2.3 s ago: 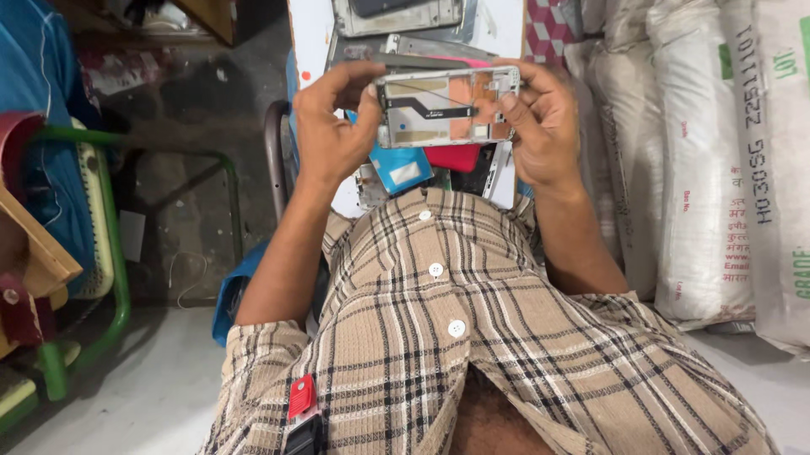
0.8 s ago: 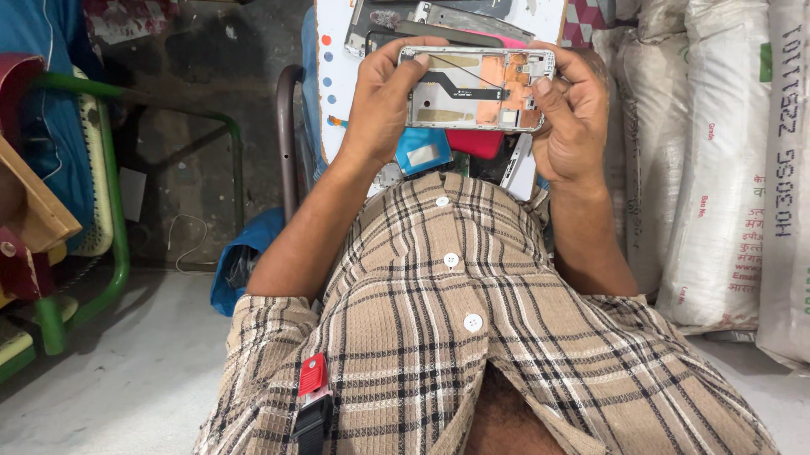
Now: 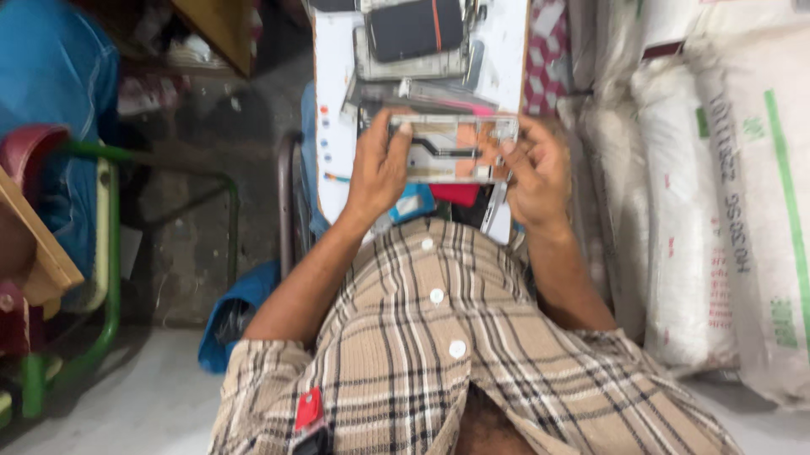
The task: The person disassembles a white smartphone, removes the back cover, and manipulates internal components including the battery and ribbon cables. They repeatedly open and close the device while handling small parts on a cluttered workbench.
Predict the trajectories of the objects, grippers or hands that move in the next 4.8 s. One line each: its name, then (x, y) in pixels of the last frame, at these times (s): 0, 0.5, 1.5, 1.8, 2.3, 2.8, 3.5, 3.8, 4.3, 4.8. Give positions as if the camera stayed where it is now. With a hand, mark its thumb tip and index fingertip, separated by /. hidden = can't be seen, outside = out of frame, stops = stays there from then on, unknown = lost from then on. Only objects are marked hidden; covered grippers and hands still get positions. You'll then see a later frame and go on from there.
white smartphone frame with black ribbon cable: (453, 148) (447, 155) (448, 154) (444, 155) (448, 160) (452, 162) (451, 166) (457, 171) (457, 176) (455, 166)
left hand: (404, 132)/(411, 125) (404, 133)/(413, 125) (400, 126)/(395, 120) (400, 124)/(395, 113) (403, 133)/(398, 124) (399, 133)/(392, 124) (395, 142)/(389, 133) (401, 152)/(389, 143) (408, 148)/(404, 140) (402, 141)/(398, 132)
right hand: (503, 149)/(502, 124) (498, 149)/(493, 123) (490, 158)/(493, 124) (481, 167)/(487, 132) (488, 170)/(492, 135) (492, 165)/(496, 132) (502, 164)/(504, 135) (510, 163)/(506, 143) (507, 166)/(501, 144) (507, 161)/(505, 136)

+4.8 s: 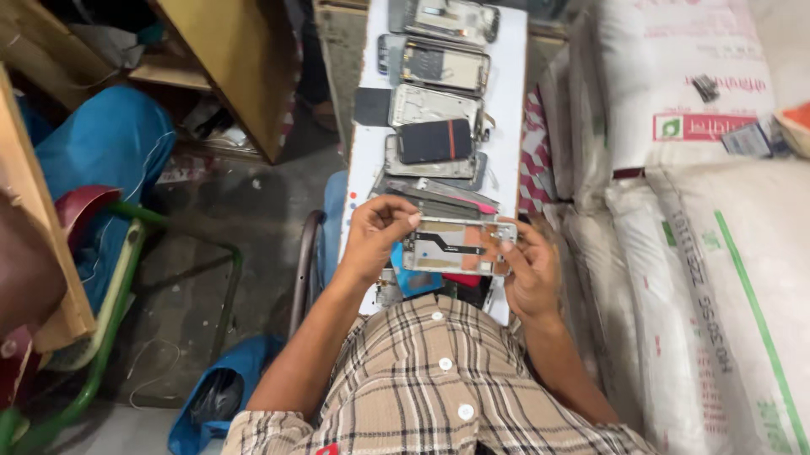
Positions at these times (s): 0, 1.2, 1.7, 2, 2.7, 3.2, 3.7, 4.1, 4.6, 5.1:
left hand: (415, 221)/(413, 213) (414, 226)/(415, 217) (412, 225)/(413, 215) (411, 226)/(415, 221) (405, 226)/(411, 221) (403, 228)/(410, 223) (412, 228)/(413, 224) (410, 226)/(410, 222) (393, 220)/(399, 209) (423, 285)/(404, 202)

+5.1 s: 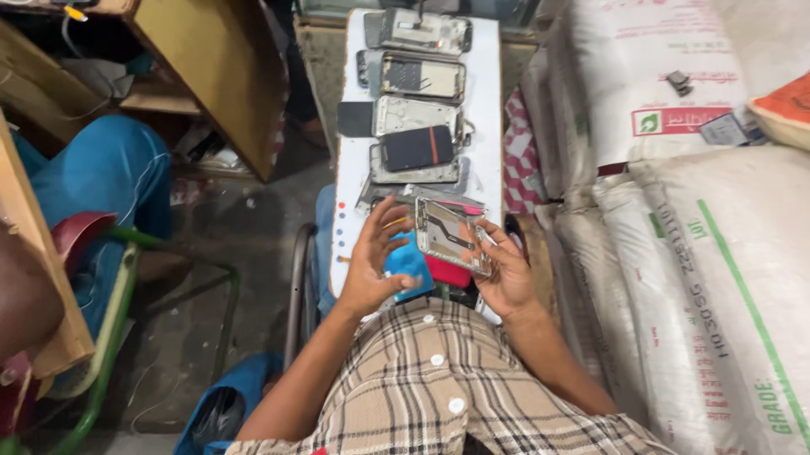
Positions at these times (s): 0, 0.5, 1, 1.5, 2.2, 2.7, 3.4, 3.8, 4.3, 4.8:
white smartphone frame with black ribbon cable: (453, 236) (423, 257) (421, 265) (426, 275) (435, 278) (438, 279) stops
left hand: (411, 285)/(389, 204) (403, 271)/(402, 207) (399, 266)/(408, 218) (411, 276)/(413, 221) (434, 285)/(427, 225) (445, 284)/(431, 226) (453, 290)/(437, 230) stops
right hand: (485, 242)/(476, 224) (455, 266)/(446, 253) (467, 236)/(454, 227) (433, 229)/(427, 223) (435, 236)/(435, 230) (436, 240)/(438, 232) (440, 243)/(445, 237) stops

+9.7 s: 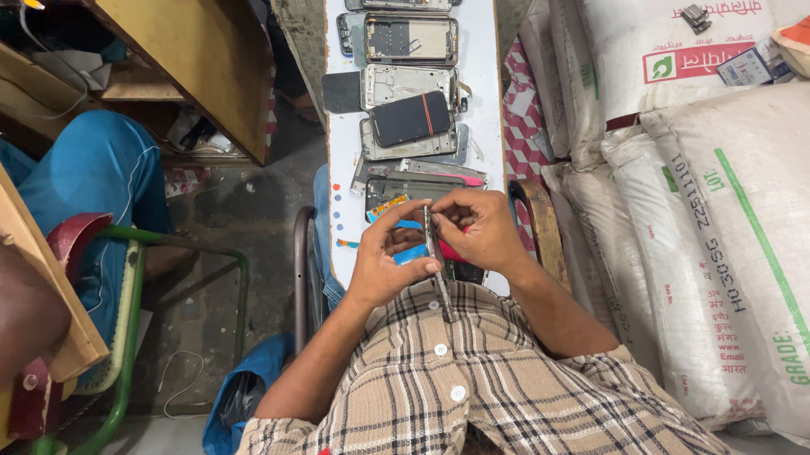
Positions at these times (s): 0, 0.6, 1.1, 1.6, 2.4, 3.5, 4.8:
white smartphone frame with black ribbon cable: (437, 260) (419, 247) (427, 252) (433, 257) (434, 257) (436, 261) (420, 253)
left hand: (438, 270)/(425, 207) (388, 227)/(414, 192) (412, 246)/(418, 197) (430, 260)/(428, 201) (436, 262)/(432, 202) (433, 256)/(429, 207) (402, 251)/(409, 199)
right hand: (436, 220)/(434, 215) (429, 201)/(427, 202) (432, 212)/(431, 207) (433, 219)/(440, 215) (435, 220)/(441, 216) (441, 243)/(441, 219) (438, 243)/(436, 239)

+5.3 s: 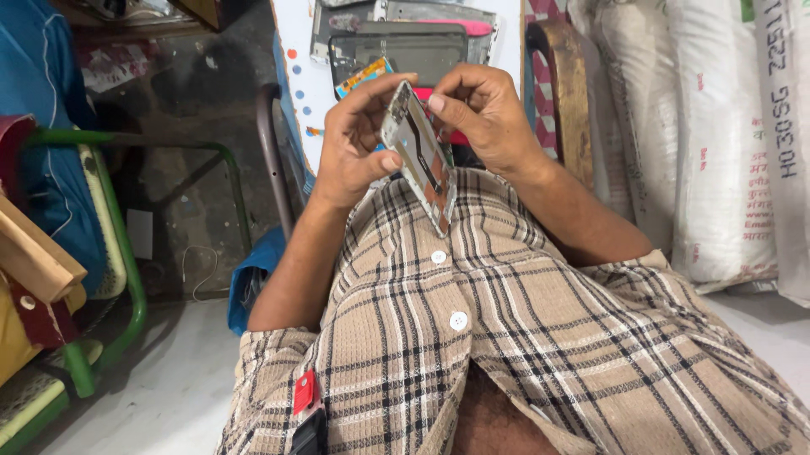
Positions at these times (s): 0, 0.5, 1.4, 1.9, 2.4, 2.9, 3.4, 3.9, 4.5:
white smartphone frame with black ribbon cable: (419, 155) (424, 157) (432, 169) (434, 170) (443, 172) (436, 170) stops
left hand: (395, 162)/(405, 81) (415, 166)/(413, 83) (422, 169)/(416, 93) (431, 178)/(425, 94) (435, 184)/(430, 97) (433, 172)/(427, 90) (432, 166)/(426, 89) (432, 178)/(423, 96) (425, 179)/(422, 94)
right hand: (435, 102)/(435, 105) (431, 99)/(429, 97) (433, 103)/(429, 99) (439, 103)/(439, 106) (441, 115)/(446, 117) (435, 111)/(445, 115) (435, 108)/(438, 97) (438, 119)/(442, 105) (446, 118)/(447, 107)

